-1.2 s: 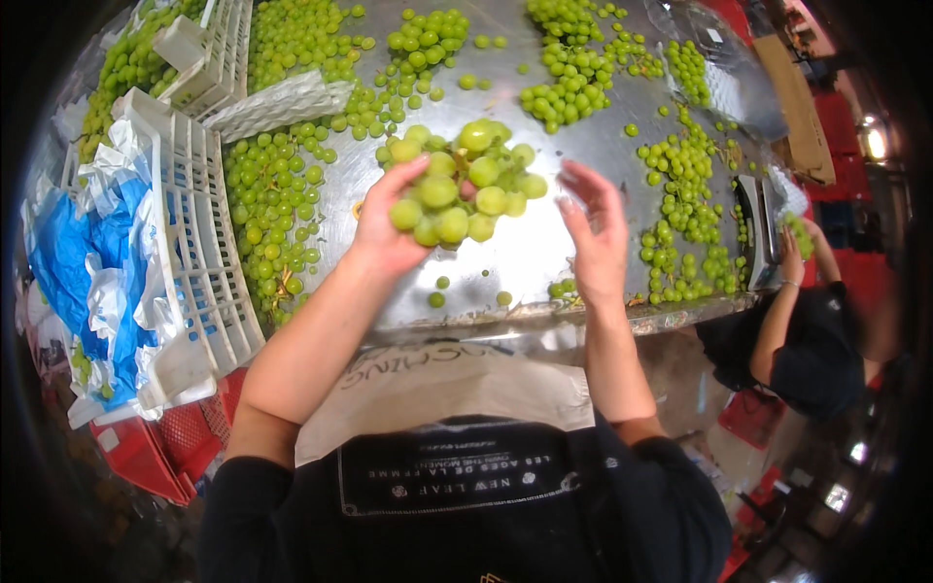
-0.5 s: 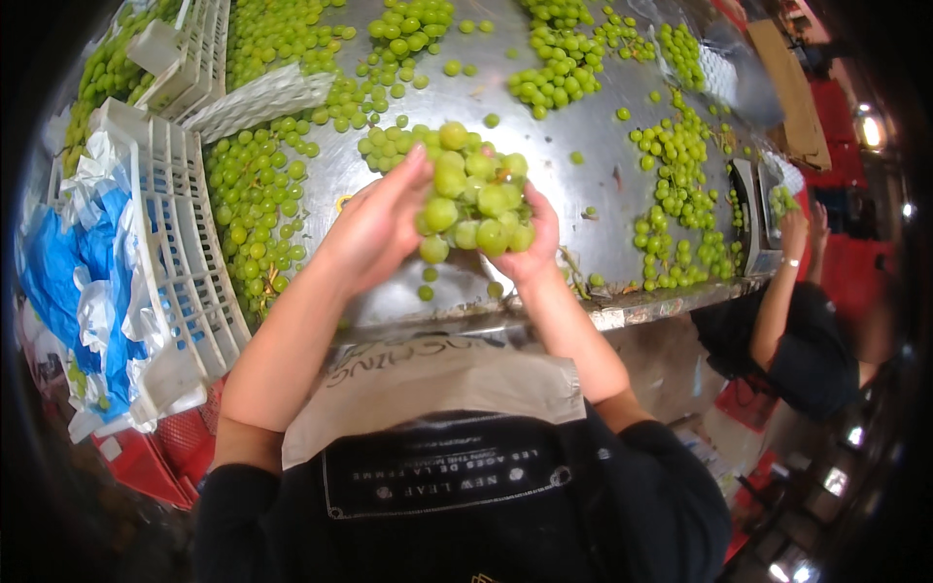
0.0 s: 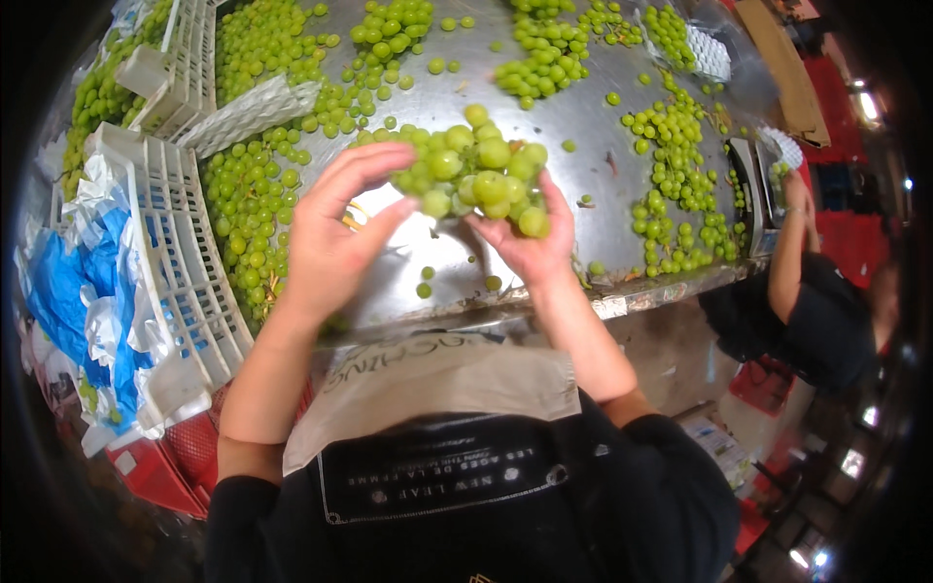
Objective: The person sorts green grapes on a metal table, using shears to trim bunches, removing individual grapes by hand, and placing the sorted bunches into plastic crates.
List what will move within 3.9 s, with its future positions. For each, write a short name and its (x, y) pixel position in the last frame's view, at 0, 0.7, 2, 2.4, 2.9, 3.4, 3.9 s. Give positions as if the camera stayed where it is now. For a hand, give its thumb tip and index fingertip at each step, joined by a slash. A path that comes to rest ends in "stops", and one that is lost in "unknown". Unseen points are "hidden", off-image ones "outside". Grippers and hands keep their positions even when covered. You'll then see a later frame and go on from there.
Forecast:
bunch of green grapes: (484, 175) (498, 176) (506, 181) (499, 178) (488, 178) (489, 193) (491, 193)
shears with green and yellow handles: (354, 224) (354, 224) (418, 270) (424, 261) (445, 241) (443, 250) (444, 250)
left hand: (413, 205)/(411, 154) (286, 158)/(300, 149) (420, 289)/(415, 261) (427, 285)/(410, 259) (457, 267)/(439, 265) (437, 274)/(432, 271) (433, 279)/(431, 268)
right hand: (545, 172)/(506, 147) (549, 169)/(513, 152) (525, 192)/(543, 156) (513, 191)/(536, 153) (498, 193)/(525, 154) (509, 198)/(520, 163) (508, 194)/(521, 161)

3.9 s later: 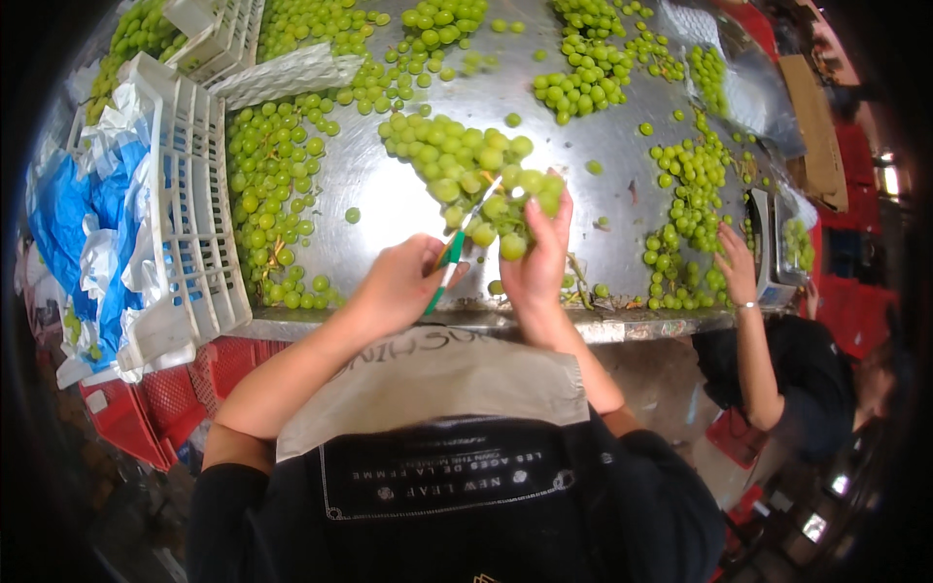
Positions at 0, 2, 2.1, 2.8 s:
bunch of green grapes: (513, 197) (528, 218) (528, 218) (519, 231)
shears with green and yellow handles: (456, 245) (459, 257) (458, 259) (480, 261)
left hand: (441, 272)/(441, 260) (482, 245)/(480, 258) (482, 245)/(479, 257) (488, 275)/(478, 284)
right hand: (532, 200)/(549, 171) (459, 276)/(465, 228) (459, 277)/(464, 228) (519, 267)/(550, 210)

